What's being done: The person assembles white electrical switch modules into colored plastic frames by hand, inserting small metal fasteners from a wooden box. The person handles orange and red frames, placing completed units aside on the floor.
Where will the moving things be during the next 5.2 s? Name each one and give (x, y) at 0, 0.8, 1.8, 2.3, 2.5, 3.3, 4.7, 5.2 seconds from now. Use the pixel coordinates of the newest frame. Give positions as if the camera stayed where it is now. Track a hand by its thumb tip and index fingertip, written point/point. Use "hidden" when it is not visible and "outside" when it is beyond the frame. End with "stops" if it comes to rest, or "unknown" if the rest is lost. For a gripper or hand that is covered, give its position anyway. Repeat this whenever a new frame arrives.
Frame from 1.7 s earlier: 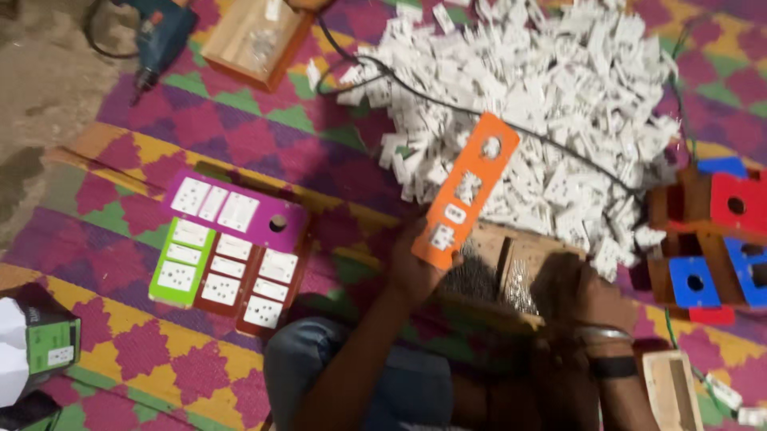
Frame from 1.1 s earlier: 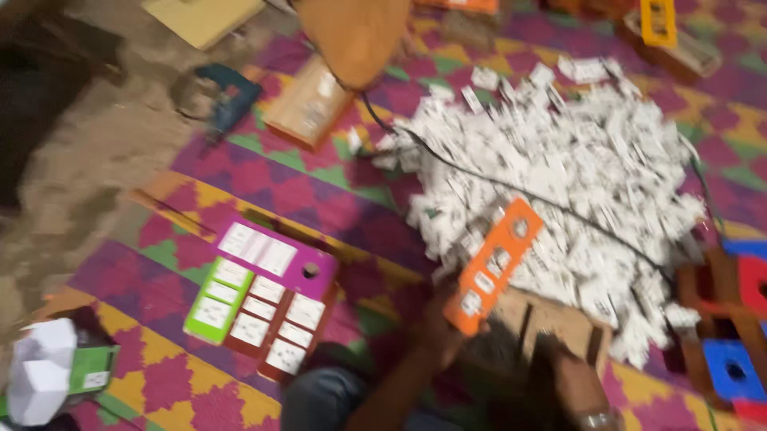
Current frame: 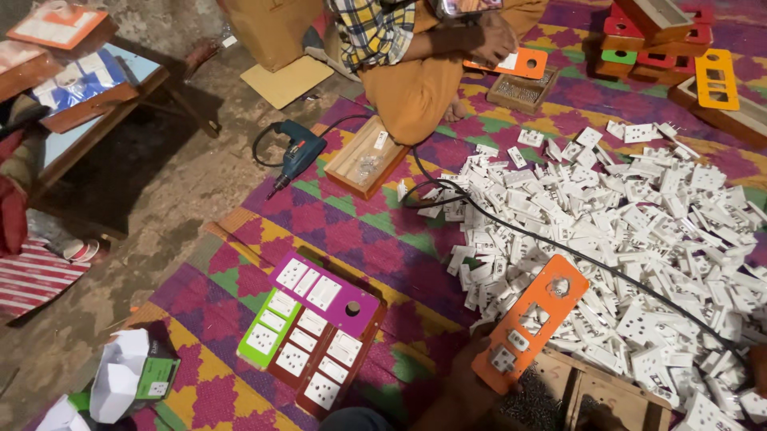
orange plastic switch frame: (531, 323) (544, 327) (557, 336) (553, 337) (544, 335) (542, 325) (584, 366) (586, 368)
left hand: (483, 338)/(505, 325) (489, 348)/(518, 344) (507, 364)/(516, 347) (505, 363)/(521, 351) (498, 352)/(526, 350) (496, 343)/(521, 337) (539, 382)/(549, 368) (541, 386)/(551, 370)
right hand: (585, 423)/(593, 411) (561, 371)/(554, 363) (552, 368)/(557, 369) (568, 359)/(565, 376) (567, 374)/(558, 353) outside/(606, 417) (573, 386)/(568, 381) (567, 383)/(570, 377)

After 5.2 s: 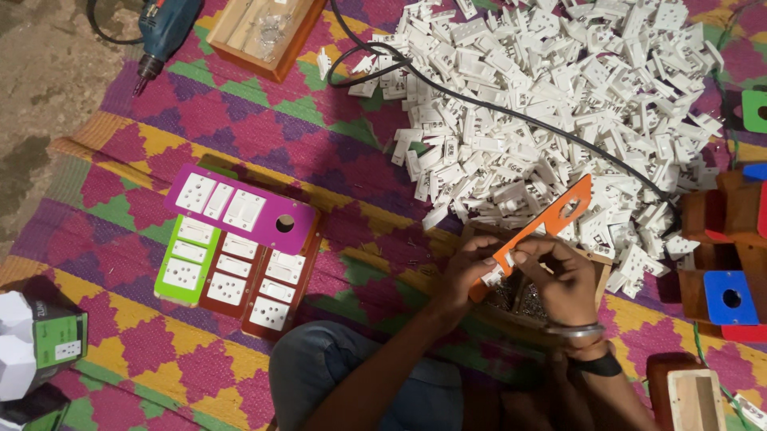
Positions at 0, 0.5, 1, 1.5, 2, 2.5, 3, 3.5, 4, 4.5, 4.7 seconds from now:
orange plastic switch frame: (533, 236) (546, 239) (557, 253) (565, 253) (567, 251) (514, 239) (462, 202) (478, 212) (498, 225) (485, 221) (459, 199)
white switch module: hidden hidden hidden hidden hidden hidden hidden (530, 222) (491, 231) (478, 226) (451, 207)
left hand: (491, 261)/(499, 243) (509, 272)/(512, 252) (521, 292)/(528, 273) (516, 286)/(524, 264) (523, 290)/(532, 267) (484, 278)/(458, 219) (445, 251)/(415, 196) (454, 251)/(435, 197) (463, 267)/(457, 205) (461, 261)/(446, 204) (446, 250)/(414, 196)
right hand: (516, 254)/(518, 248) (522, 259)/(526, 265) (547, 266)/(554, 271) (551, 278)/(563, 266) (561, 267)/(573, 266) (540, 260)/(533, 267) (535, 198)/(537, 196) (542, 237)/(543, 227) (498, 240)/(502, 233) (541, 218)/(540, 219) (565, 171)/(558, 162)

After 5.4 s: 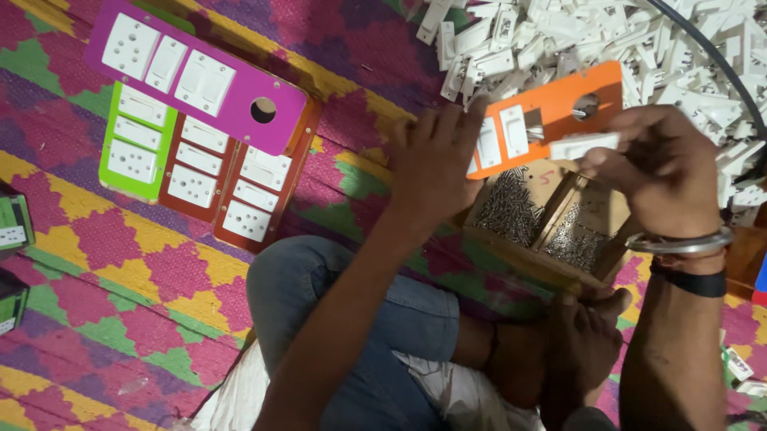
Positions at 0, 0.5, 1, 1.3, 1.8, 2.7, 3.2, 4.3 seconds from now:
orange plastic switch frame: (527, 126) (537, 139) (536, 139) (526, 139) (518, 122) (522, 131) (536, 150) (554, 168)
white switch module: (514, 132) (524, 145) (524, 143) (518, 141) (508, 127) (513, 133) (526, 151) (545, 170)
white switch module: (584, 147) (545, 139) (544, 135) (537, 133) (527, 119) (534, 126) (548, 148) (565, 165)
left hand: (480, 171)/(481, 94) (483, 185)/(493, 103) (480, 185)/(490, 107) (476, 186)/(487, 99) (481, 161)/(472, 96) (479, 171)/(481, 100) (497, 182)/(494, 118) (517, 196)/(519, 135)
right hand: (598, 150)/(608, 121) (551, 141)/(554, 120) (544, 158)/(552, 133) (539, 153)/(547, 129) (500, 173)/(506, 164) (505, 186)/(508, 175) (562, 199)/(562, 188) (562, 184)/(581, 186)

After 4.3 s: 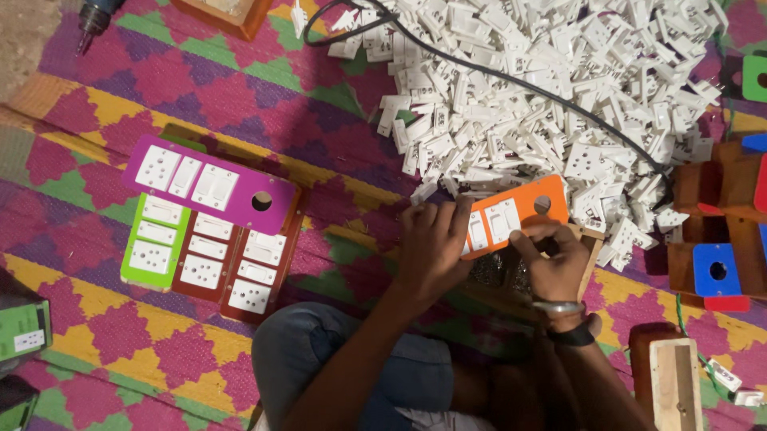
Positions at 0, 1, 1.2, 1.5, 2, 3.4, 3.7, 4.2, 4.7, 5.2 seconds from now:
orange plastic switch frame: (503, 220) (493, 210) (496, 215) (500, 216) (500, 218) (488, 205) (501, 217) (506, 229) (510, 232) (515, 238)
white switch module: (496, 223) (486, 213) (489, 218) (493, 219) (494, 220) (481, 208) (493, 220) (499, 232) (504, 234) (508, 241)
white switch module: (511, 217) (500, 206) (503, 211) (508, 212) (507, 215) (494, 201) (508, 214) (512, 227) (515, 232) (522, 238)
left hand: (480, 247)/(469, 198) (465, 236)/(457, 188) (461, 245)/(462, 196) (465, 243)/(466, 194) (471, 250)/(464, 198) (470, 235)/(449, 187) (464, 249)/(464, 197) (471, 244)/(473, 203) (464, 252)/(476, 209) (468, 249)/(481, 211)
right hand: (519, 233)/(535, 232) (507, 247)/(506, 239) (503, 244)/(503, 239) (505, 241)/(505, 239) (506, 243)/(509, 236) (480, 271)/(479, 265) (527, 250)/(525, 241) (527, 217)/(524, 209) (523, 222)/(525, 212) (531, 226)/(527, 209)

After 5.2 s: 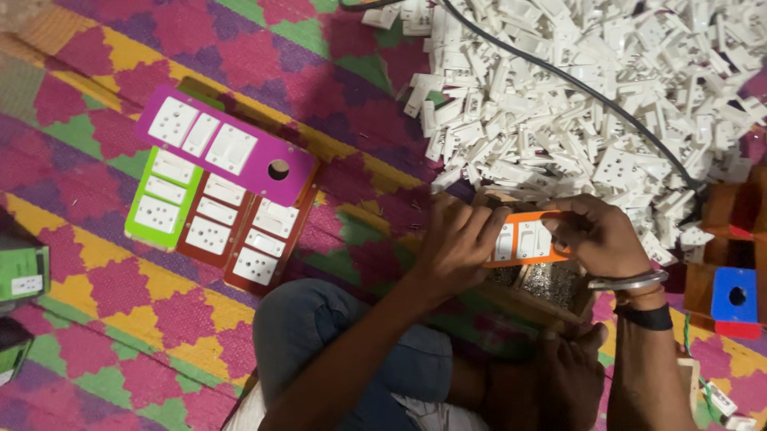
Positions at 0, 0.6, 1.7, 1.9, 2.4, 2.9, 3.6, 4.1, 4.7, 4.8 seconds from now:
orange plastic switch frame: (532, 237) (530, 237) (517, 203) (522, 213) (526, 222) (529, 226) (528, 230) (534, 213) (512, 177) (497, 186)
white switch module: (526, 239) (523, 240) (510, 205) (515, 217) (521, 224) (522, 230) (520, 234) (525, 217) (501, 197) (498, 193)
white switch module: (542, 238) (539, 238) (525, 200) (529, 210) (531, 219) (535, 229) (535, 235) (541, 210) (512, 183) (507, 179)
left hand: (482, 244)/(502, 206) (485, 243)/(500, 209) (476, 228)/(481, 178) (477, 209)/(489, 184) (484, 212)/(498, 188) (484, 235)/(499, 196) (480, 237)/(500, 200) (506, 251)/(511, 191) (479, 252)/(498, 183) (472, 228)/(487, 191)
right hand: (549, 227)/(547, 209) (547, 223)/(546, 211) (536, 242)/(536, 237) (548, 217)/(539, 208) (529, 210)/(535, 195) (528, 216)/(530, 201) (527, 219)/(528, 206) (605, 197)/(604, 186) (589, 228)/(579, 230) (558, 267)/(561, 247)

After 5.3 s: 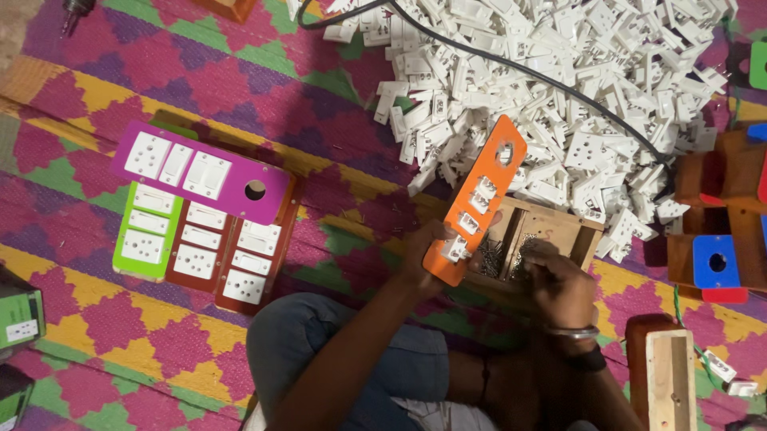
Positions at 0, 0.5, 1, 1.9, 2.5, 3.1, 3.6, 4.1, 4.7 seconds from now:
orange plastic switch frame: (475, 201) (485, 206) (489, 207) (484, 204) (476, 195) (475, 190) (490, 199) stops
white switch module: (478, 202) (488, 208) (494, 209) (488, 204) (480, 193) (478, 190) (493, 202) stops
white switch module: (485, 189) (496, 196) (502, 197) (495, 190) (487, 179) (485, 176) (500, 190) stops
left hand: (448, 231)/(485, 213) (455, 238)/(481, 235) (461, 238)/(485, 236) (446, 224)/(483, 217) (438, 211)/(479, 196) (444, 221)/(481, 207) (460, 231)/(490, 223) stops
right hand: (531, 266)/(532, 256) (522, 210)/(519, 197) (520, 209)/(516, 199) (532, 205)/(535, 188) (505, 240)/(507, 199) (529, 268)/(535, 256) (516, 212)/(507, 209) (509, 215)/(507, 212) (508, 216)/(506, 212)

